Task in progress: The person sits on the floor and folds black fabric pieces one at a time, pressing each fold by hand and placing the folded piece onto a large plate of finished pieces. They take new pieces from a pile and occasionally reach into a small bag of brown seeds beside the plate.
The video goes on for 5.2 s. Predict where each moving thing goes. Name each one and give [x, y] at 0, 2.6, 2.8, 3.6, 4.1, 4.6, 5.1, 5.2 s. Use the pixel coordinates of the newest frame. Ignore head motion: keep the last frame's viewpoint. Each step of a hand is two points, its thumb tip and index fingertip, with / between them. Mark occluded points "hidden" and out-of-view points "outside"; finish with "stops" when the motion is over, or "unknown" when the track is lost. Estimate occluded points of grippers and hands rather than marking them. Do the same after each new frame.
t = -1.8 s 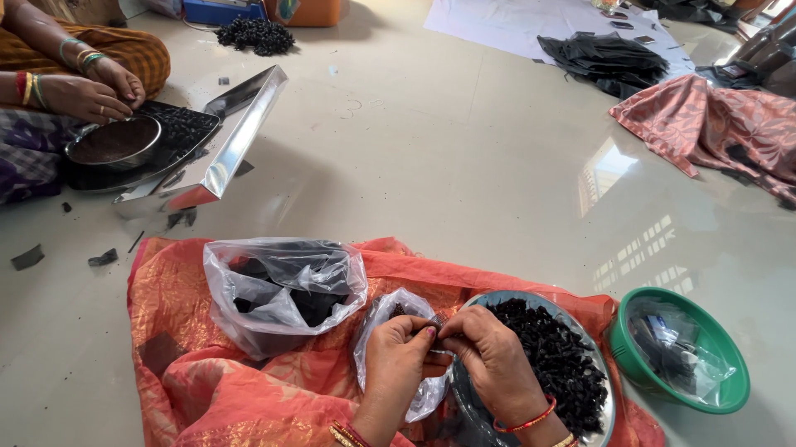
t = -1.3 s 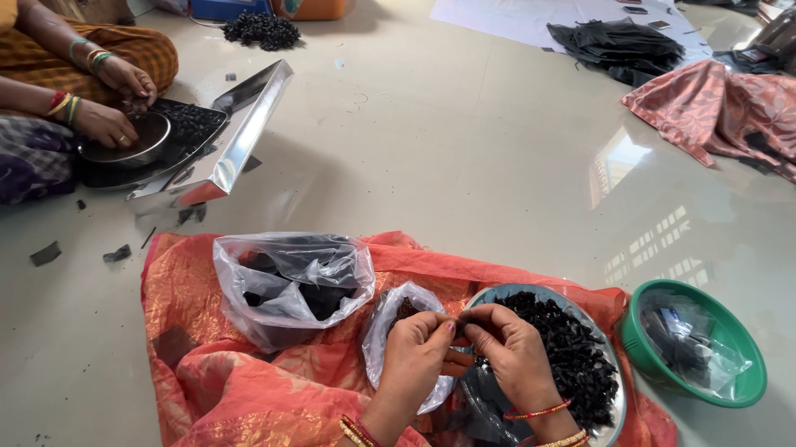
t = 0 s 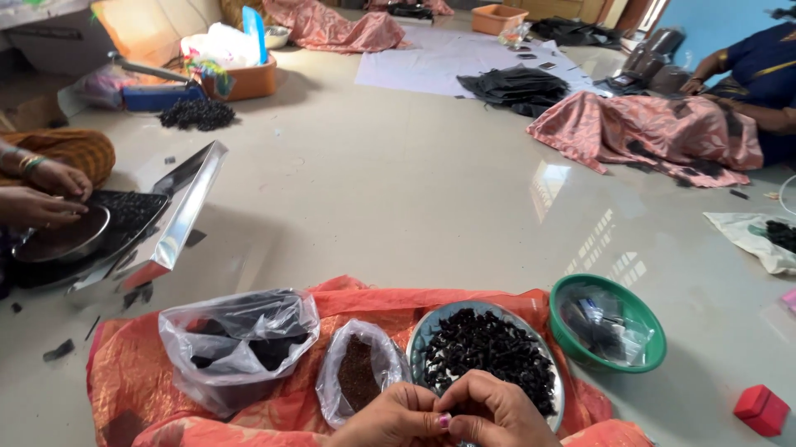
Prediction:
small black fabric piece: hidden hidden hidden [436, 373] [354, 395] [360, 404] [358, 412] [361, 413]

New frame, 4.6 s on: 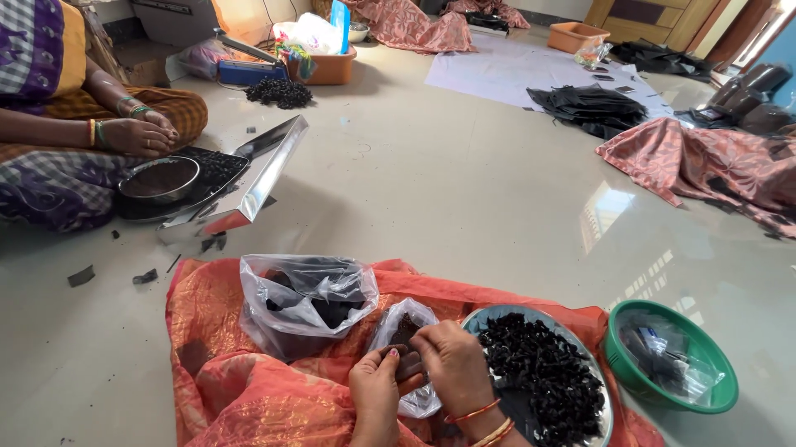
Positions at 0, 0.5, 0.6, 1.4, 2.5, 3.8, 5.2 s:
small black fabric piece: [408, 363] [406, 369] [409, 370] [504, 439] [538, 432] hidden hidden
left hand: [391, 352]/[402, 349] [396, 351]/[407, 349] [399, 352]/[411, 351] [497, 412]/[499, 421] outside/[533, 420] outside outside
right hand: [416, 342]/[419, 338] [409, 359]/[413, 355] [410, 359]/[421, 357] [522, 439]/[518, 429] [555, 430]/[549, 423] outside outside

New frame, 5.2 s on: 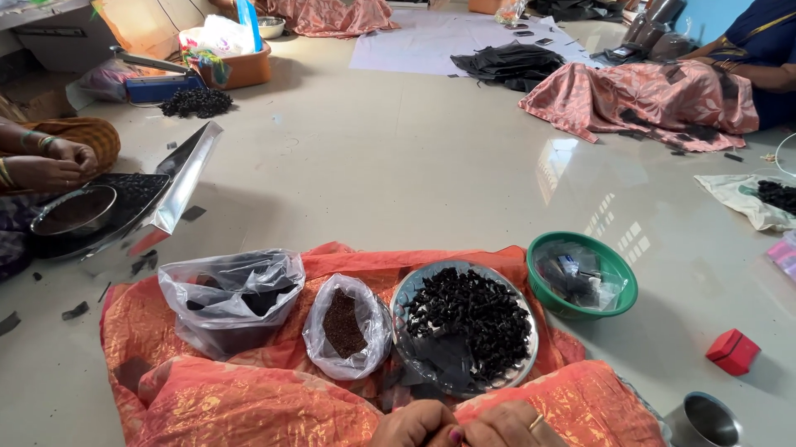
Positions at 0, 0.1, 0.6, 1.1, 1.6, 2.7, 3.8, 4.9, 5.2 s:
small black fabric piece: hidden hidden hidden hidden hidden [412, 314] [348, 324] [404, 347] [434, 357]

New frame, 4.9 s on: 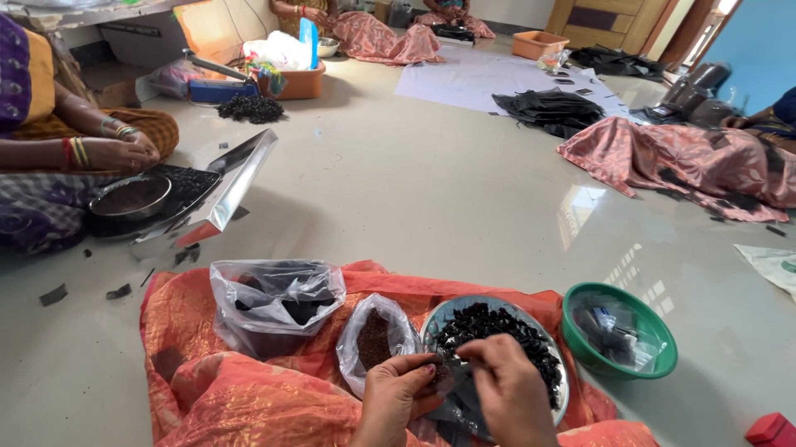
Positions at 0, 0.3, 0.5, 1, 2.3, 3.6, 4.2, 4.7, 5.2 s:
small black fabric piece: [445, 374] [473, 389] [483, 387] [493, 388] hidden hidden hidden outside hidden
left hand: [429, 366]/[435, 358] [459, 379]/[468, 371] [471, 386]/[478, 380] [485, 397]/[489, 388] [486, 430]/[482, 439] outside outside outside outside
right hand: [472, 370]/[467, 356] [481, 415]/[483, 389] [491, 403]/[494, 393] [504, 392]/[500, 383] [487, 440]/[492, 430] outside/[514, 441] outside/[518, 446] outside/[506, 442] outside

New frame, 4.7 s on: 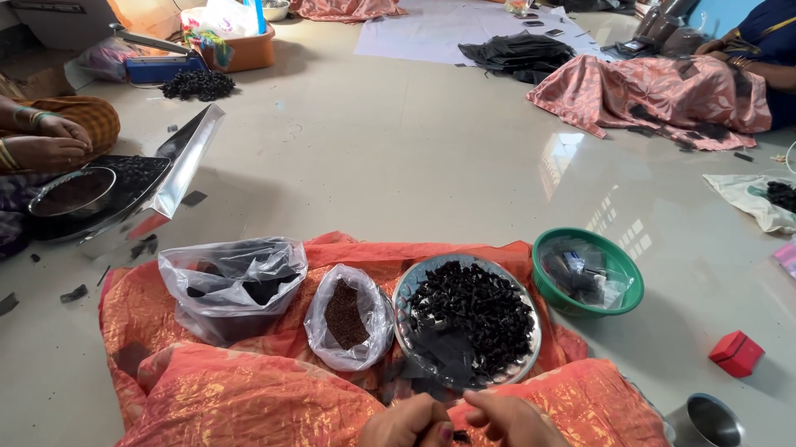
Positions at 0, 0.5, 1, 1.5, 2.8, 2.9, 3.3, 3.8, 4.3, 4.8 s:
small black fabric piece: hidden hidden hidden hidden [343, 314] [343, 315] [344, 318] [364, 318] [414, 322] [428, 326]
left hand: [449, 429]/[439, 430] [441, 413]/[441, 413] [365, 320]/[362, 317] [357, 309]/[360, 312] [332, 307]/[344, 306] [335, 307]/[347, 307] [337, 307]/[349, 305] [348, 312]/[360, 311] [401, 321]/[412, 322] [417, 324]/[429, 325]
right hand: [475, 442]/[471, 397] [471, 419]/[478, 410] [457, 326]/[451, 308] [462, 294]/[467, 294] [348, 287]/[352, 282] [338, 295]/[340, 291] [341, 305]/[341, 302] [382, 324]/[372, 305] [421, 327]/[424, 321] [437, 324]/[442, 320]

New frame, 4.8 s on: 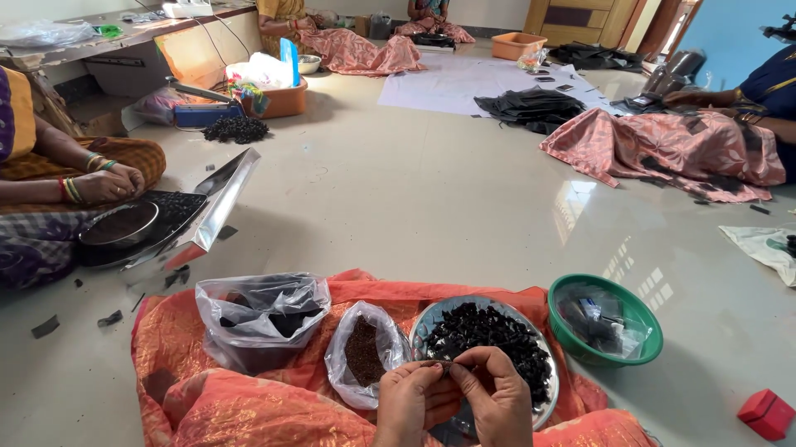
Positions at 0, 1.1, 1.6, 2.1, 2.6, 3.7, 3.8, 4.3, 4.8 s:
small black fabric piece: [445, 369] [451, 380] [450, 387] [457, 402] [464, 415] hidden hidden hidden hidden
left hand: [434, 366]/[446, 367] [448, 381]/[450, 381] [446, 387]/[449, 396] [454, 402]/[454, 416] [457, 403]/[471, 420] outside/[476, 445] [473, 446]/[471, 445] outside outside
right hand: [454, 367]/[459, 363] [459, 381]/[460, 372] [457, 395]/[454, 383] [466, 409]/[447, 382] [471, 410]/[471, 405] [497, 443]/[503, 444] [496, 443]/[499, 430] unknown

